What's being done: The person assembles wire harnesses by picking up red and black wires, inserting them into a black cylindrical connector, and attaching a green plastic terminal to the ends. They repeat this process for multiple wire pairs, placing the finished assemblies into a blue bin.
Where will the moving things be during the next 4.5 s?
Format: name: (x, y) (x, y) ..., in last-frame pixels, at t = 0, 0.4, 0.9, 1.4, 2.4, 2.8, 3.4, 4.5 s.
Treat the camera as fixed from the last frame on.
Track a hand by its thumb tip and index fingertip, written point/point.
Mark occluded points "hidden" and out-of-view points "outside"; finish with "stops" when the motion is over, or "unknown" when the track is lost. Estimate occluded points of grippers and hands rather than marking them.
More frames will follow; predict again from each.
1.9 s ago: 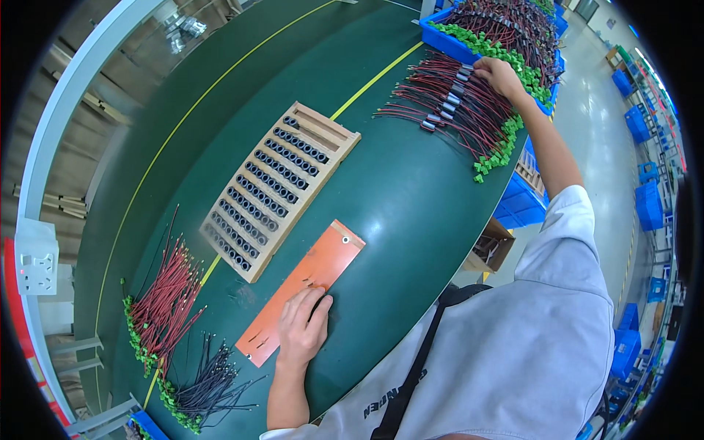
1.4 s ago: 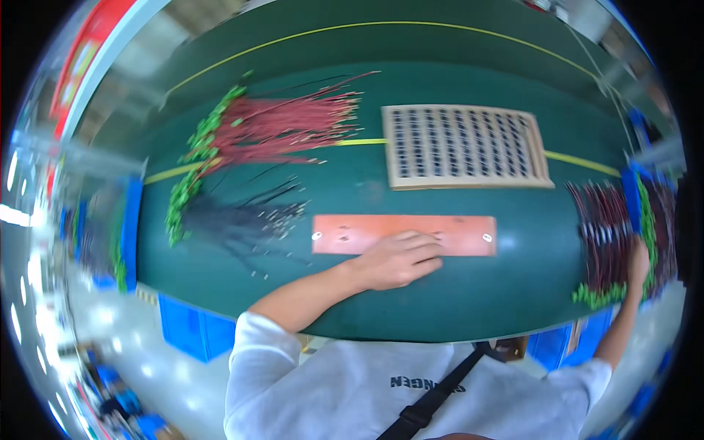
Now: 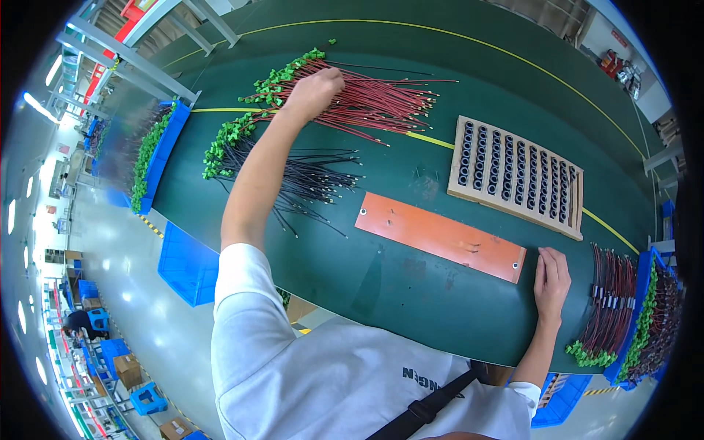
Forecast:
red and black wire pair with green terminals: hidden hidden (155, 107) (175, 59) (458, 224) (457, 209) (459, 224) (470, 249)
black cylindrical ferrite core: hidden hidden hidden hidden (529, 225) (544, 228) (496, 231) (539, 231)
left hand: (338, 89)/(341, 83) (301, 127)/(299, 121) (184, 85)/(184, 80) (168, 59)/(176, 49) (474, 229)/(478, 222) (466, 212)/(473, 206) (476, 229)/(480, 216) (424, 222)/(432, 220)
right hand: (543, 259)/(544, 250) (541, 257)/(541, 249) (540, 251)/(540, 244) (572, 197)/(576, 196) (544, 231)/(540, 216) (547, 236)/(553, 223) (516, 235)/(501, 219) (563, 226)/(543, 223)

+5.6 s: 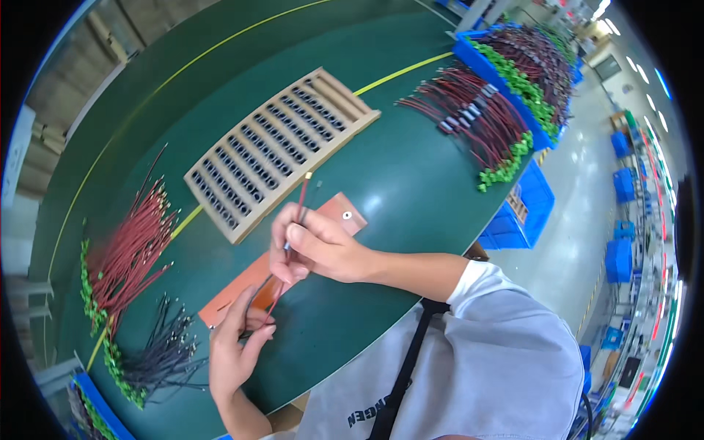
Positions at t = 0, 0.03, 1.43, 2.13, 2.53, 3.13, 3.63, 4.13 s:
red and black wire pair with green terminals: (277, 291) (278, 293) (271, 253) stops
black cylindrical ferrite core: (290, 244) (292, 245) (259, 264) (258, 267) (256, 269) (258, 266) (257, 268) (256, 273)
left hand: (261, 332)/(248, 296) (265, 330)/(254, 295) (217, 321)/(207, 305) (223, 317)/(198, 299) (227, 313)/(205, 298) (234, 337)/(223, 327) (232, 325)/(222, 315) (234, 321)/(220, 307)
right hand: (294, 218)/(282, 236) (295, 223)/(283, 240) (254, 254)/(247, 263) (253, 257)/(247, 266) (250, 260)/(248, 267) (254, 253)/(250, 263) (253, 258)/(249, 265) (250, 270)/(247, 275)

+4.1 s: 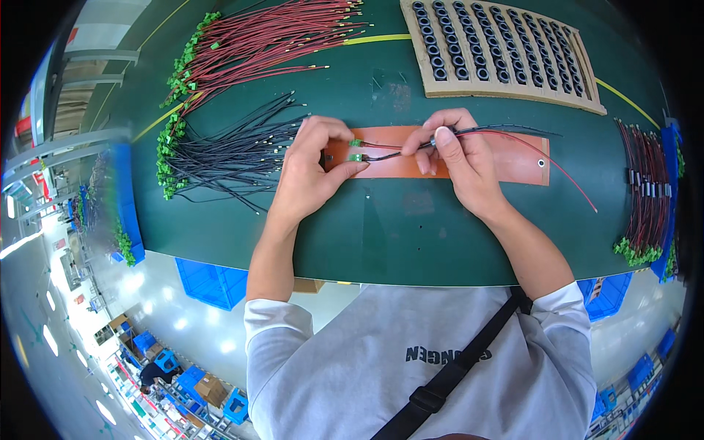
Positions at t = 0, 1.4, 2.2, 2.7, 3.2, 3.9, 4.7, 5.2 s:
red and black wire pair with green terminals: (462, 132) (396, 141) (392, 121) (392, 129) (398, 140) (452, 152) (445, 153) (446, 154)
black cylindrical ferrite core: (440, 139) (410, 150) (418, 143) (418, 142) (416, 150) (422, 156) hidden hidden
left hand: (358, 164)/(355, 141) (263, 111)/(269, 81) (384, 156)/(374, 148) (392, 167)/(384, 162) (411, 162)/(410, 161) (449, 140)/(454, 136) (458, 150)/(461, 155) (460, 151)/(462, 156)
right hand: (437, 131)/(424, 132) (402, 150)/(404, 148) (414, 119)/(412, 130) (414, 118)/(414, 130) (428, 129)/(419, 132) (511, 146)/(511, 144) (489, 146)/(487, 150) (489, 147)/(486, 149)

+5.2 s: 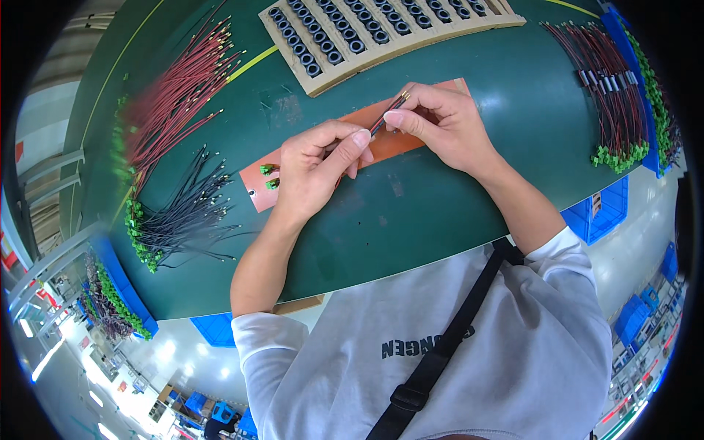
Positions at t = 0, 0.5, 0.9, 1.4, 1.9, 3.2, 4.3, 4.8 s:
red and black wire pair with green terminals: (350, 145) (350, 143) (353, 146) (351, 146) (355, 146) (352, 145) (374, 133) (375, 133)
black cylindrical ferrite core: hidden hidden (337, 155) (337, 155) (341, 153) (341, 151) (376, 132) (379, 132)
left hand: (362, 136)/(370, 139) (360, 128)/(368, 127) (318, 168)/(321, 161) (325, 165)/(323, 153) (327, 175)/(334, 156) (334, 162)/(329, 150) (355, 144)/(348, 114) (358, 142)/(364, 123)
right hand: (390, 119)/(392, 121) (393, 116)/(406, 118) (399, 117)/(415, 121) (398, 118)/(415, 121) (398, 118)/(417, 119) (403, 115)/(415, 118) (430, 109)/(446, 112) (428, 109)/(444, 111)

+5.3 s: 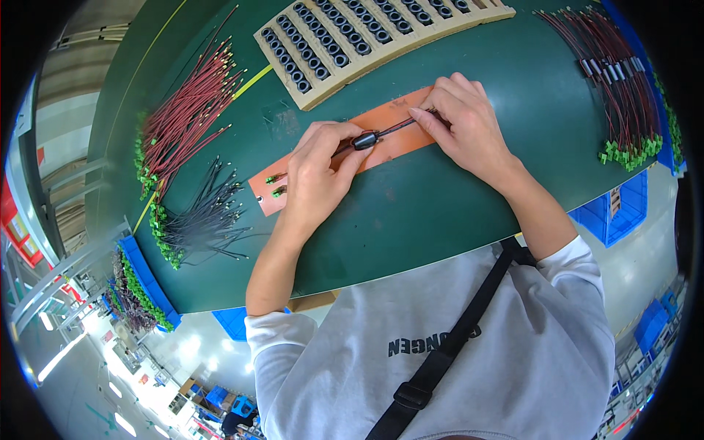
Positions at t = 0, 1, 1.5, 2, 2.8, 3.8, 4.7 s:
red and black wire pair with green terminals: (365, 141) (374, 134) (414, 112) (369, 138) (372, 141) (370, 144) (371, 146)
left hand: (361, 150)/(357, 133) (395, 128)/(395, 107) (410, 117)/(405, 119) (370, 151)/(364, 123) (366, 157)/(369, 136) (367, 158)/(370, 135) (369, 165)/(373, 136)
right hand: (418, 114)/(432, 115) (426, 105)/(442, 111) (425, 109)/(441, 113) (424, 97)/(441, 106) (422, 99)/(441, 116) (424, 102)/(451, 118) (425, 103)/(445, 116)

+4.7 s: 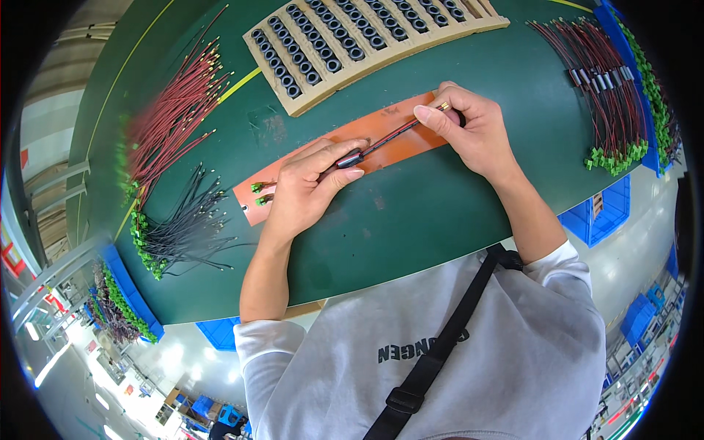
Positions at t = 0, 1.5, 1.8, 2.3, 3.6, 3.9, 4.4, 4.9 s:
red and black wire pair with green terminals: (361, 154) (409, 121) (355, 147) (356, 148) (324, 160) (318, 147) (329, 154) (327, 148)
black cylindrical ferrite core: (350, 159) hidden (379, 138) (381, 138) (358, 138) (346, 123) (360, 137) (360, 122)
left hand: (359, 174)/(363, 143) (357, 252)/(308, 159) outside outside (277, 196)/(262, 192) (279, 197)/(265, 195) (281, 200)/(266, 198) (280, 197)/(250, 178)
right hand: (417, 111)/(437, 124) (425, 107)/(443, 116) (434, 101)/(447, 109) (434, 103)/(448, 111) (361, 147)/(356, 127) (348, 128)/(345, 111) (362, 151)/(368, 128) (366, 137)/(362, 116)

